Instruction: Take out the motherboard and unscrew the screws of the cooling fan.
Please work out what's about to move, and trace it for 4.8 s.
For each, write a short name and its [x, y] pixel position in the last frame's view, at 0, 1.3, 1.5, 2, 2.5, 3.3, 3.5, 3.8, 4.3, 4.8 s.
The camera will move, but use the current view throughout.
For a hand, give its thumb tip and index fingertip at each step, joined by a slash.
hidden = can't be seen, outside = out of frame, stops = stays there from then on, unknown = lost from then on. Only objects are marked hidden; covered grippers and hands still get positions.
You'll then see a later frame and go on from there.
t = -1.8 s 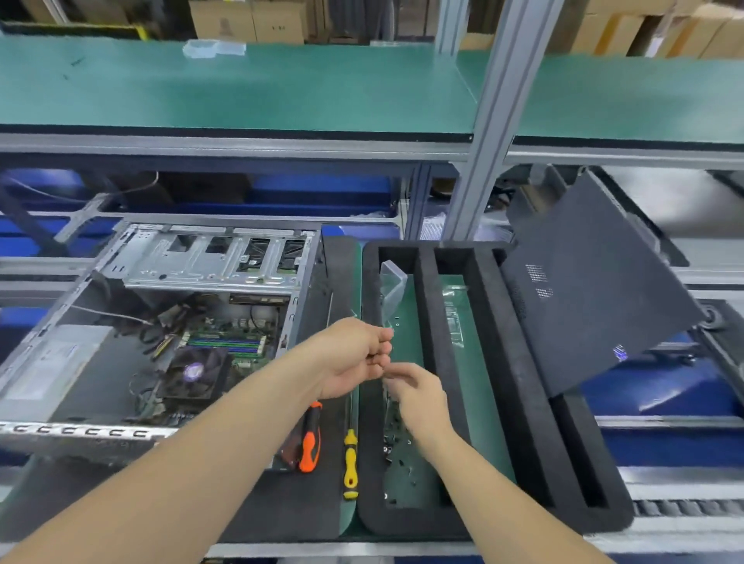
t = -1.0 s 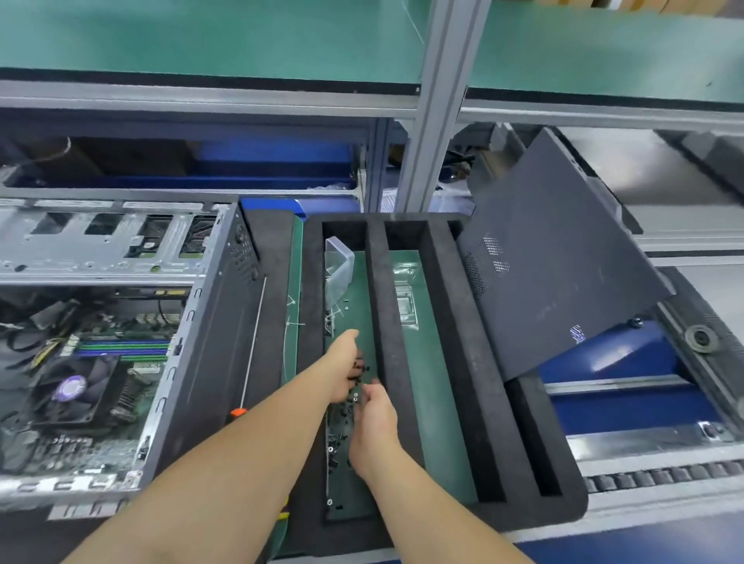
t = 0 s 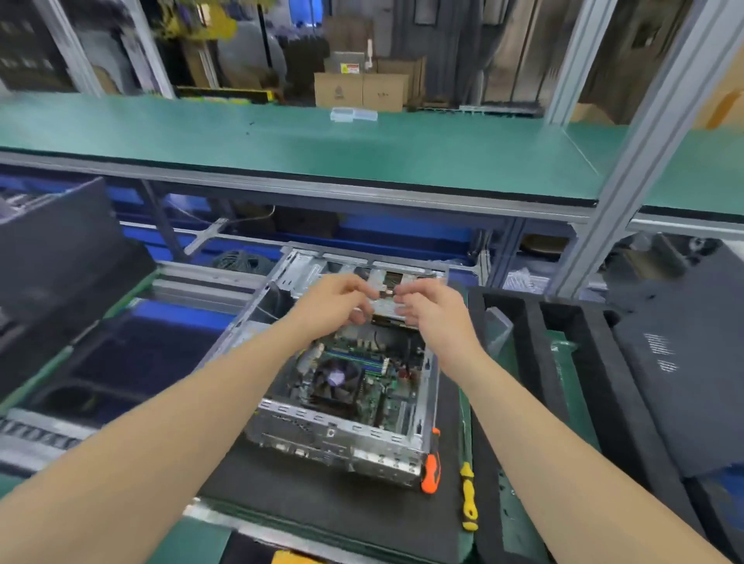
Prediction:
green motherboard with cooling fan: [358, 381] [351, 383] [351, 383] [363, 362] [367, 366] [368, 367] [365, 367] [364, 361] [342, 384] [350, 386]
left hand: [358, 299]/[376, 303] [331, 362]/[336, 329] [334, 363]/[340, 325] [350, 358]/[376, 332] [343, 356]/[371, 340] [348, 362]/[371, 339] [349, 360]/[371, 339] [344, 350]/[370, 339] [302, 350]/[315, 330] [293, 344]/[295, 337]
right hand: [408, 298]/[395, 295] [343, 380]/[358, 319] [340, 375]/[355, 318] [299, 388]/[327, 378] [315, 385]/[327, 377] [314, 381]/[324, 382] [312, 380]/[321, 380] [314, 380]/[332, 390] [320, 362]/[324, 349] [346, 369]/[326, 335]

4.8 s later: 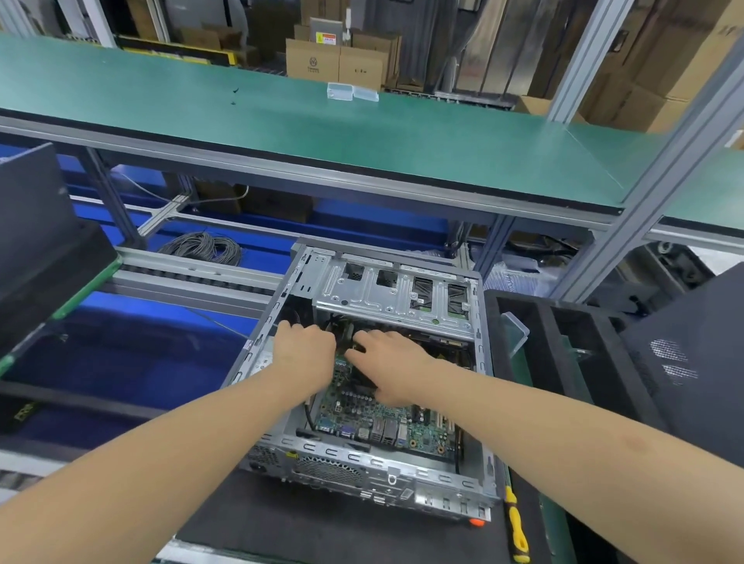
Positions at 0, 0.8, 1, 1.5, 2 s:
left hand: [316, 361]/[316, 352] [324, 365]/[331, 367] [323, 368]/[331, 371] [322, 366]/[323, 358] [318, 383]/[323, 351]
right hand: [378, 390]/[352, 349] [357, 400]/[371, 395] [358, 371]/[369, 387] [385, 392]/[363, 354] [375, 402]/[342, 373]

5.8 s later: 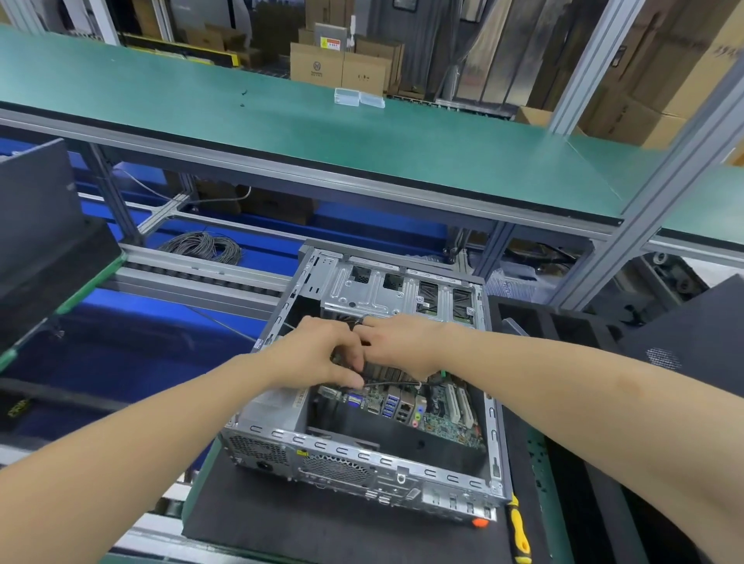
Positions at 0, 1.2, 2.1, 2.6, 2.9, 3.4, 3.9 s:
green motherboard with cooling fan: [401, 393] [409, 396] [386, 376] [378, 374] [376, 382] [366, 380] [366, 369]
black cable with orange connector: hidden hidden [407, 457] [407, 457] [407, 457] [407, 457] [403, 436]
left hand: [363, 387]/[356, 372] [417, 370]/[406, 358] [344, 295]/[349, 310] [318, 330]/[336, 315] [343, 361]/[362, 323] [359, 355]/[374, 315] [356, 342]/[362, 315]
right hand: [405, 365]/[365, 352] [398, 373]/[388, 369] [406, 381]/[337, 325] [397, 383]/[332, 314] [396, 382]/[330, 317] [379, 376]/[343, 310] [416, 384]/[394, 380]

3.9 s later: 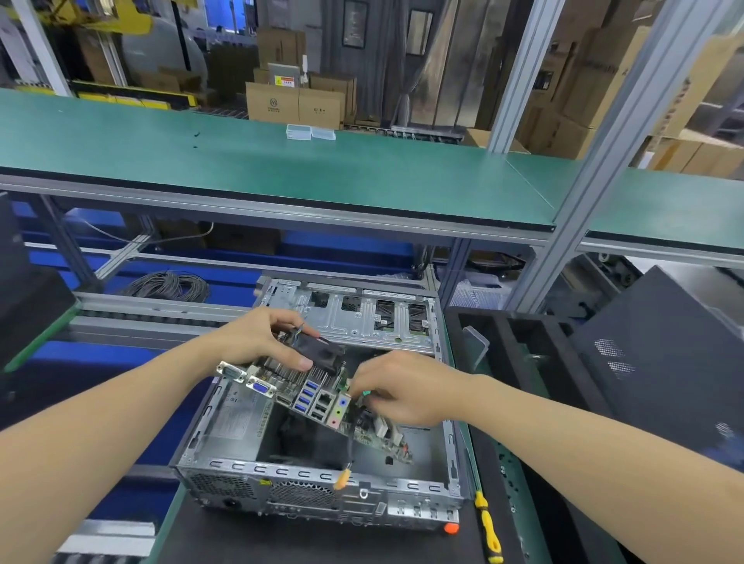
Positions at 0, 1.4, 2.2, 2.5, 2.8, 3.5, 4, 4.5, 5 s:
green motherboard with cooling fan: [323, 390] [281, 370] [341, 416] [346, 417] [356, 421] [348, 416] stops
left hand: [309, 365]/[318, 338] [231, 329]/[264, 296] [306, 418]/[313, 352] [315, 421]/[317, 352] [326, 424]/[323, 355] [296, 394]/[293, 337] [275, 337]/[283, 318] [291, 358]/[292, 342] [287, 301]/[297, 334]
right hand: [371, 399]/[350, 398] [396, 397]/[405, 388] [403, 342]/[400, 342] [404, 335]/[402, 334] [408, 332]/[406, 335] [308, 424]/[297, 350] [301, 416]/[308, 331] [302, 422]/[308, 335] [303, 432]/[300, 336]

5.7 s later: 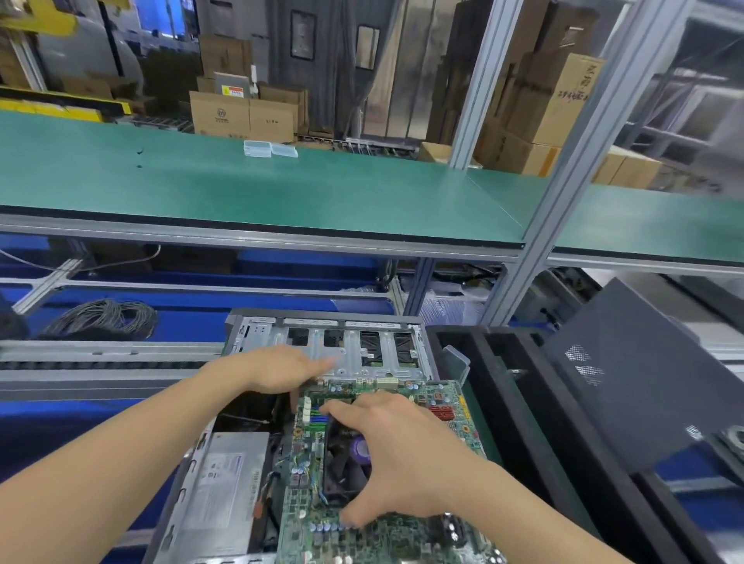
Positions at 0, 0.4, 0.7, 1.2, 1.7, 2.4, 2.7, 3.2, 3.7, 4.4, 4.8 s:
green motherboard with cooling fan: [384, 483] [355, 460] [354, 467] stops
yellow-handled screwdriver: [491, 551] [491, 551] [491, 551] [491, 551] [491, 551] [514, 489] [523, 402] [421, 338] [403, 339] [388, 342] [388, 343]
left hand: [334, 361]/[310, 387] [298, 355]/[269, 369] [286, 370]/[277, 370] [332, 336]/[331, 345] [539, 459]/[555, 456] [525, 517]/[535, 489] [506, 429]/[526, 392] [361, 375]/[373, 381] [357, 388]/[372, 401] [357, 388]/[375, 399] [380, 387]/[381, 404]
right hand: [343, 512]/[327, 390] [311, 479]/[304, 367] [308, 488]/[301, 379] [357, 374]/[353, 368] [509, 501]/[512, 505] [521, 498]/[521, 505] [529, 408]/[518, 416] [414, 324]/[437, 357] [391, 330]/[422, 359] [373, 340]/[409, 355] [380, 344]/[400, 346]

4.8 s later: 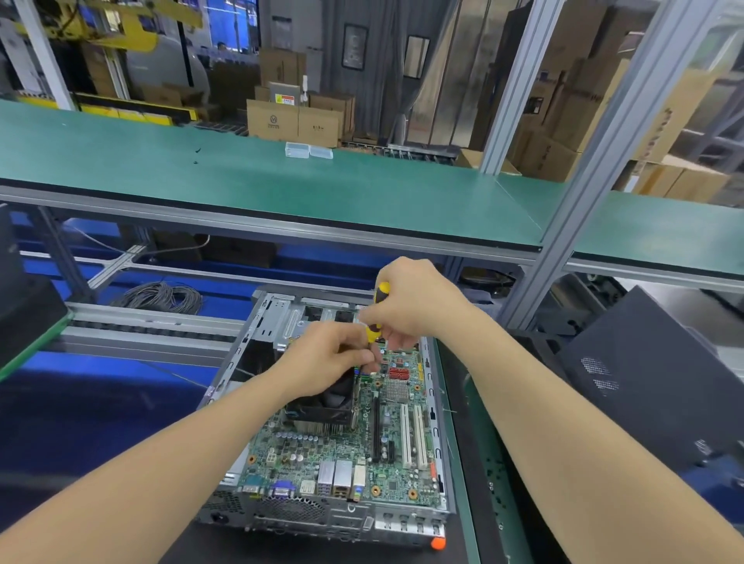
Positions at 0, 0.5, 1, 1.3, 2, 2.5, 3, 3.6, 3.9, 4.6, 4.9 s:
yellow-handled screwdriver: [378, 314] [374, 322] [375, 328] [368, 325] [359, 319] [368, 322] [371, 332] [363, 332] [368, 329] [355, 328] [359, 334]
right hand: [369, 313]/[388, 317] [361, 307]/[384, 307] [381, 330]/[380, 330] [347, 340]/[354, 320] [350, 333]/[368, 313] [347, 332]/[370, 318] [358, 320]/[384, 314] [353, 342]/[368, 333] [356, 305]/[370, 311] [348, 341]/[364, 323] [330, 331]/[358, 321]

